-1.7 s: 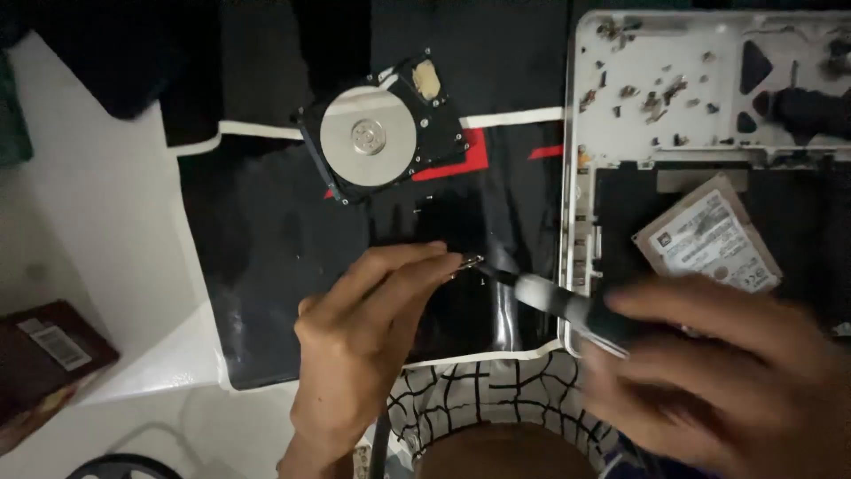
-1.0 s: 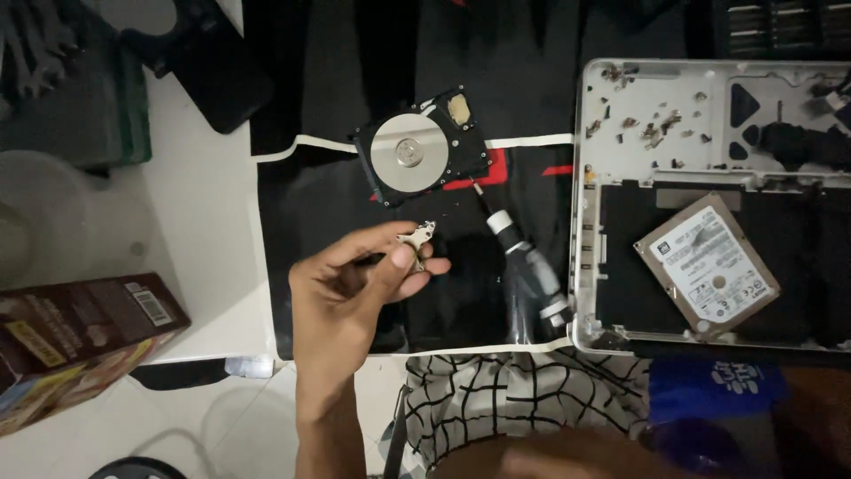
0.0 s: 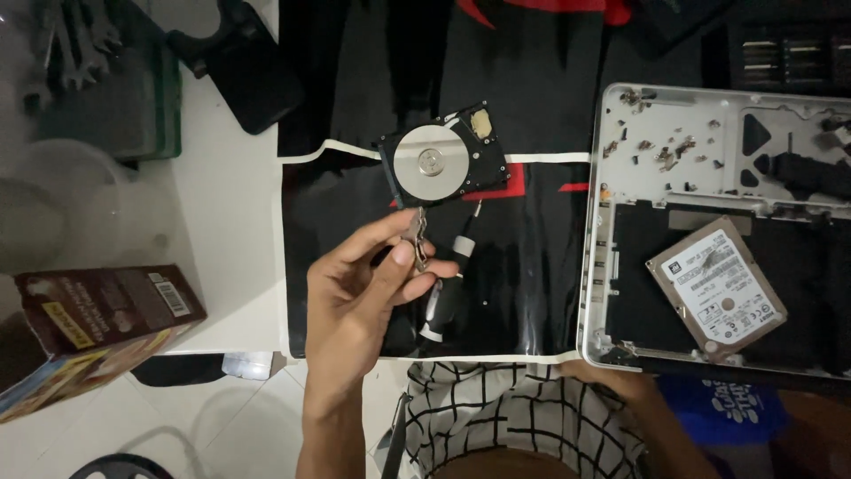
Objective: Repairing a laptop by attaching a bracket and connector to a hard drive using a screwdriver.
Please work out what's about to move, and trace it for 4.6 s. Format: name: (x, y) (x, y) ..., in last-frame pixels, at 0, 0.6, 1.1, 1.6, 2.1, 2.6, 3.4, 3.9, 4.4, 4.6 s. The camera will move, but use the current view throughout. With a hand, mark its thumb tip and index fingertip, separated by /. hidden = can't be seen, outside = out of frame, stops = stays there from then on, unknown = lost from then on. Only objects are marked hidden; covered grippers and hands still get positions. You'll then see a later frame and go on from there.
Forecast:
small silver metal bracket: (416, 241) (440, 269) (450, 287) (449, 288) (450, 285) (453, 280) (458, 282) (455, 282) (460, 281) (462, 283)
left hand: (410, 251)/(419, 215) (434, 280)/(439, 257) (438, 302)/(435, 282) (437, 301)/(436, 282) (441, 298)/(438, 278) (445, 295)/(442, 276) (447, 289)/(443, 276) (446, 292)/(447, 269) (452, 292)/(452, 272) (453, 292)/(450, 273)
right hand: (558, 364)/(572, 359) (508, 401)/(505, 377) (451, 306)/(464, 273) (458, 286)/(458, 277) (454, 286)/(459, 274) (462, 269)/(468, 261) (484, 268)/(486, 278) (460, 274)/(469, 262) (473, 265)/(480, 274) (476, 268)/(484, 273)

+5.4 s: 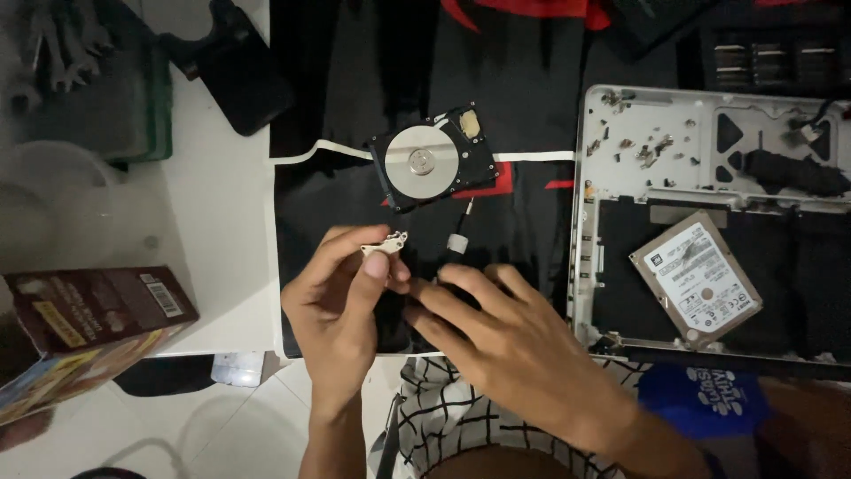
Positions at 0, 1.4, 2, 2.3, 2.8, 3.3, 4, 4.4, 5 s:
black and white screwdriver: (449, 263) (622, 231) (652, 228) (649, 254) (674, 299) (753, 301) (746, 284) (610, 270) (589, 300)
small silver metal bracket: (386, 245) (451, 253) (456, 248) (451, 249) (451, 249) (451, 249) (449, 260) (460, 254) (472, 231)
left hand: (382, 255)/(390, 236) (448, 266)/(455, 254) (458, 257)/(452, 229) (529, 328)/(497, 255) (561, 323)/(562, 309) (458, 215)/(470, 209) (453, 268)/(449, 252) (455, 275)/(452, 277) (454, 264)/(453, 271)
right hand: (446, 332)/(413, 305) (641, 236)/(705, 168) (671, 208)/(715, 180) (682, 245)/(714, 203) (740, 288)/(766, 253) (769, 271)/(801, 322) (807, 271)/(731, 293) (627, 282)/(691, 242) (600, 308)/(603, 285)

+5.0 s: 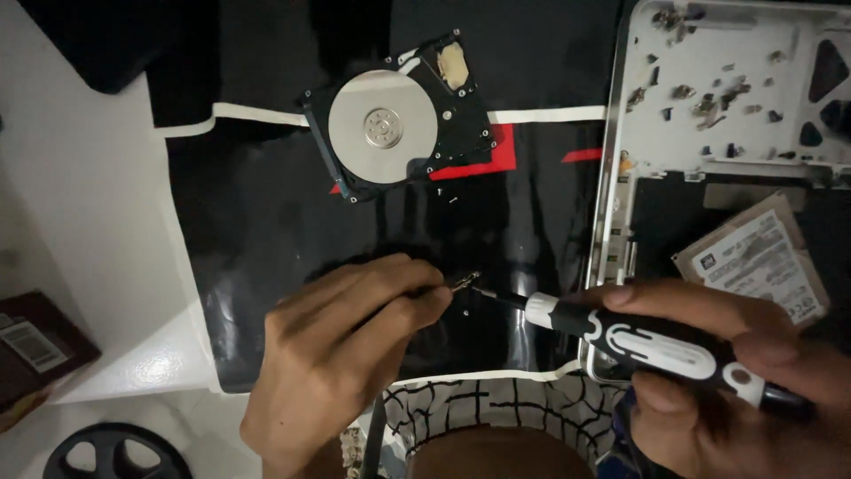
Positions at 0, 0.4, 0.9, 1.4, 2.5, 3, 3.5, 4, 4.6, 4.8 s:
black and white screwdriver: (625, 341) (612, 339) (615, 348) (607, 349) (572, 367) (607, 366) (584, 363) (592, 356) (580, 322) (577, 350)
small silver metal bracket: (461, 282) (452, 282) (445, 282) (440, 284) (434, 283) (435, 294) (426, 290) stops
left hand: (436, 292)/(433, 305) (437, 292)/(430, 305) (436, 299)/(434, 304) (432, 295)/(433, 304) (430, 297)/(432, 304) (417, 296)/(431, 306) stops
right hand: (639, 352)/(645, 318) (626, 352)/(610, 301) (690, 369)/(622, 313) (646, 362)/(622, 306) (601, 416)/(575, 375) (636, 411)/(603, 365) (591, 388)/(613, 418) (585, 368)/(602, 320) (580, 337)/(688, 353) (561, 374)/(572, 331)

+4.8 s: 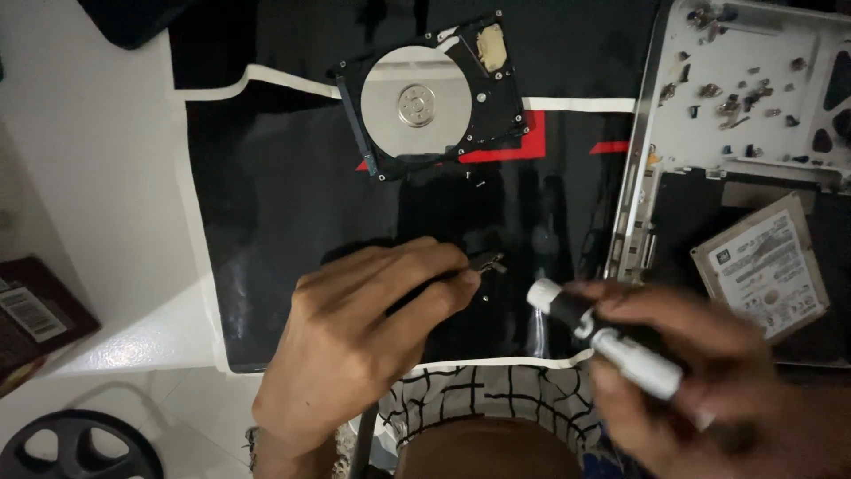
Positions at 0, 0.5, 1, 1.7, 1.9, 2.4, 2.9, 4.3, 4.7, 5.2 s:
black and white screwdriver: (605, 337) (659, 401) (609, 267) (559, 228) stops
small silver metal bracket: (483, 263) (504, 266) (522, 300) (541, 362) (559, 372) (595, 386) (604, 384) (570, 353) (577, 371) (420, 326)
left hand: (455, 276)/(463, 287) (477, 282)/(477, 289) (496, 316)/(490, 337) (540, 386)/(543, 331) (557, 393)/(559, 345) (577, 386)/(570, 377) (585, 381)/(580, 384) (563, 367)/(557, 359) (569, 382)/(566, 375) (417, 321)/(406, 278)
right hand: (588, 359)/(601, 318) (697, 461)/(761, 450) (625, 340)/(659, 338) (619, 383)/(639, 326) (615, 398)/(634, 360) (616, 389)/(645, 380) (620, 376)/(642, 379) (609, 356)/(631, 348) (586, 368)/(600, 351) (573, 307)/(594, 315)

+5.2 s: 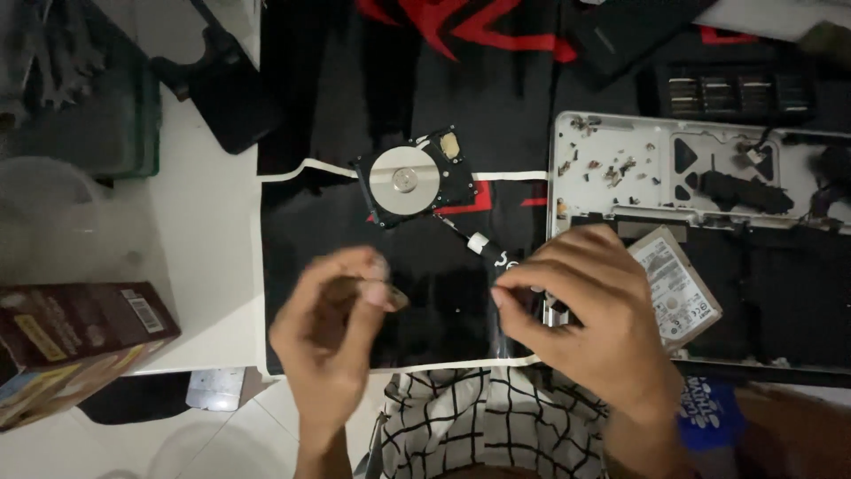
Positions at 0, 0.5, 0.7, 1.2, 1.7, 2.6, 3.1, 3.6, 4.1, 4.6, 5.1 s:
black and white screwdriver: (500, 259) (500, 259) (500, 259) (510, 253) (563, 254) (585, 300) (674, 354) (710, 477) outside outside outside
small silver metal bracket: (390, 293) (353, 273) (354, 274) (358, 274) (369, 270) (391, 250) (393, 228) (604, 431) outside outside outside
left hand: (388, 289)/(381, 263) (367, 278)/(368, 258) (369, 281)/(369, 259) (374, 282)/(373, 260) (376, 284)/(375, 255) (456, 276)/(454, 270) (445, 235)/(449, 214) (614, 448)/(623, 408) outside outside outside
right hand: (490, 288)/(499, 289) (461, 274)/(468, 275) (466, 268)/(471, 264) (490, 270)/(494, 233) (550, 266)/(546, 236) (582, 317)/(569, 283) (673, 369)/(664, 332) (669, 446)/(660, 416) outside outside outside

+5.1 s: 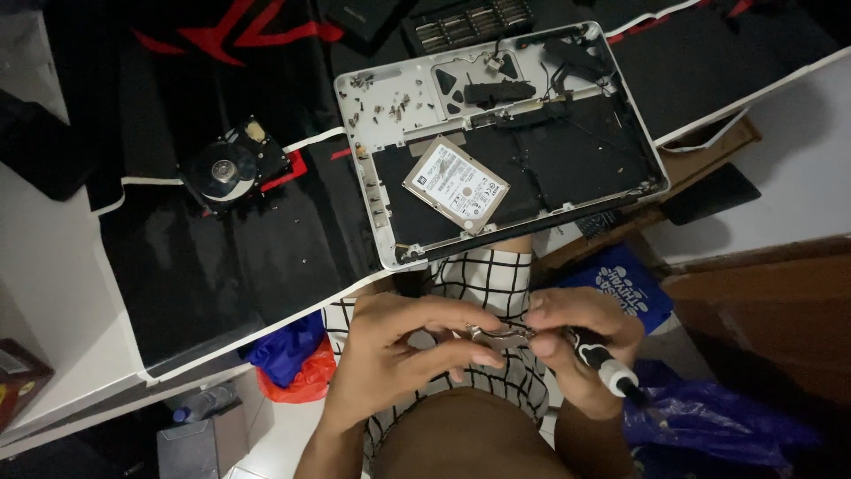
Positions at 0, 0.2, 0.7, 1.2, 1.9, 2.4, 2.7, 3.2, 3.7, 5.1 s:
black and white screwdriver: (604, 363) (596, 376) (611, 368) (609, 370) (608, 366) (601, 370) (582, 373) (527, 341) (434, 307) (482, 333)
small silver metal bracket: (500, 338) (501, 349) (518, 325) (519, 327) (518, 327) (509, 335) (489, 333) (447, 309) (213, 211) (252, 229)
left hand: (490, 359)/(496, 319) (497, 378)/(494, 334) (504, 348)/(509, 319) (495, 333)/(499, 307) (463, 325)/(476, 299) (509, 363)/(491, 338) (492, 352)/(486, 321) (447, 326)/(445, 293) (223, 219)/(222, 211) (253, 234)/(236, 218)
right hand: (532, 342)/(533, 322) (520, 350)/(520, 336) (546, 333)/(543, 320) (542, 332)/(547, 327) (542, 331)/(545, 326) (534, 333)/(536, 327) (513, 336)/(511, 334) (475, 314)/(476, 307) (433, 321)/(422, 313) (440, 319)/(439, 324)

